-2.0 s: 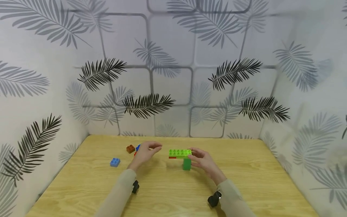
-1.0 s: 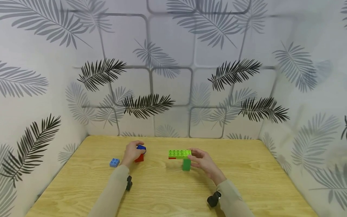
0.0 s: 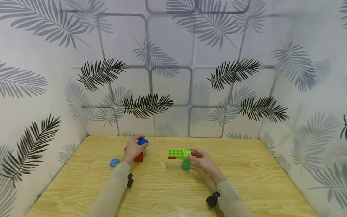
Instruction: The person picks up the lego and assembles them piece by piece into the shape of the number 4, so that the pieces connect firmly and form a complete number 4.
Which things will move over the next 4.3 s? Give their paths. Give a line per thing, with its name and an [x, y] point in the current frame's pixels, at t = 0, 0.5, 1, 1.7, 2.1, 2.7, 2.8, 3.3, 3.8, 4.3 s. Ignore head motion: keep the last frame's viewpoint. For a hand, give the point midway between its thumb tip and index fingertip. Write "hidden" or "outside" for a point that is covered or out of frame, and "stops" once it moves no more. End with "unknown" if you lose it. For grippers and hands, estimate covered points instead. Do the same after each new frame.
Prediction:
dark blue lego brick: [143, 142] [149, 140] [156, 141] [169, 140] [179, 144] [185, 147] stops
left hand: [150, 137] [156, 136] [163, 137] [173, 137] [181, 140] [187, 143] stops

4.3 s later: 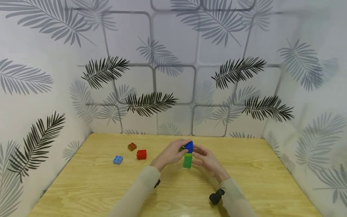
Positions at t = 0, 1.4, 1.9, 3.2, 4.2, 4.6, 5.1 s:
red lego brick: [142, 155] [142, 155] [142, 155] [142, 155] [149, 145] [158, 141] [163, 142]
left hand: [190, 142] [177, 140] [168, 138] [148, 148] [156, 141] [162, 136] [167, 137]

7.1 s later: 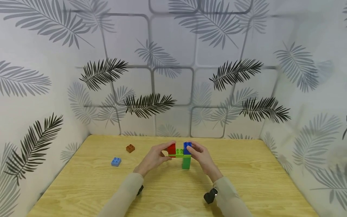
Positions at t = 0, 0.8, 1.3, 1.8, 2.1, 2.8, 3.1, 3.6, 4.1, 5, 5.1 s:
brown lego brick: [130, 148] [130, 148] [130, 148] hidden hidden hidden [135, 150] [138, 154] [142, 149] [160, 140] [160, 139]
left hand: [175, 147] [173, 144] [162, 141] [150, 140] [142, 140] [139, 144] [141, 147] [143, 150] [149, 146] [164, 137] [164, 136]

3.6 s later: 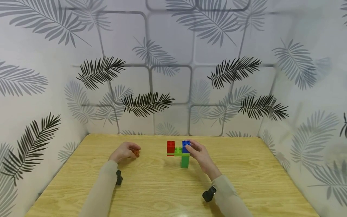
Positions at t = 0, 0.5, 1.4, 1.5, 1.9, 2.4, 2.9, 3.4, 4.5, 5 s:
brown lego brick: [136, 153] [141, 148] [159, 139] [159, 138] [166, 137] [177, 139] [185, 140] stops
left hand: [142, 149] [148, 145] [162, 136] [163, 135] [168, 135] [178, 136] [185, 138] [187, 139] [187, 139] [184, 139]

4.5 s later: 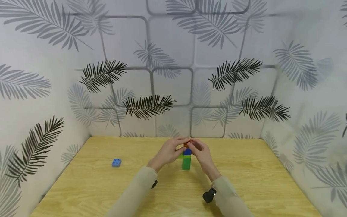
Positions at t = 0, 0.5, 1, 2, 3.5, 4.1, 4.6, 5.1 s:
light blue lego brick: [117, 163] [117, 163] [117, 163] hidden [117, 162] [122, 160] [129, 153] [137, 147]
left hand: [188, 141] [185, 141] [174, 138] [146, 142] [126, 157] [131, 156] [136, 148] [143, 143]

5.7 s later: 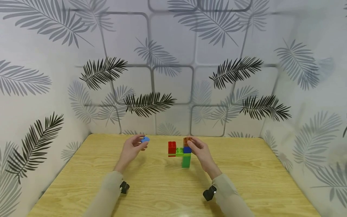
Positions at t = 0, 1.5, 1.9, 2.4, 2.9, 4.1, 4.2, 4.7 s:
light blue lego brick: [145, 140] [165, 141] [171, 142] [172, 143] [172, 143] [171, 142] [171, 141] [169, 138]
left hand: [150, 136] [168, 138] [173, 138] [175, 140] [175, 142] [174, 141] [173, 139] [170, 137]

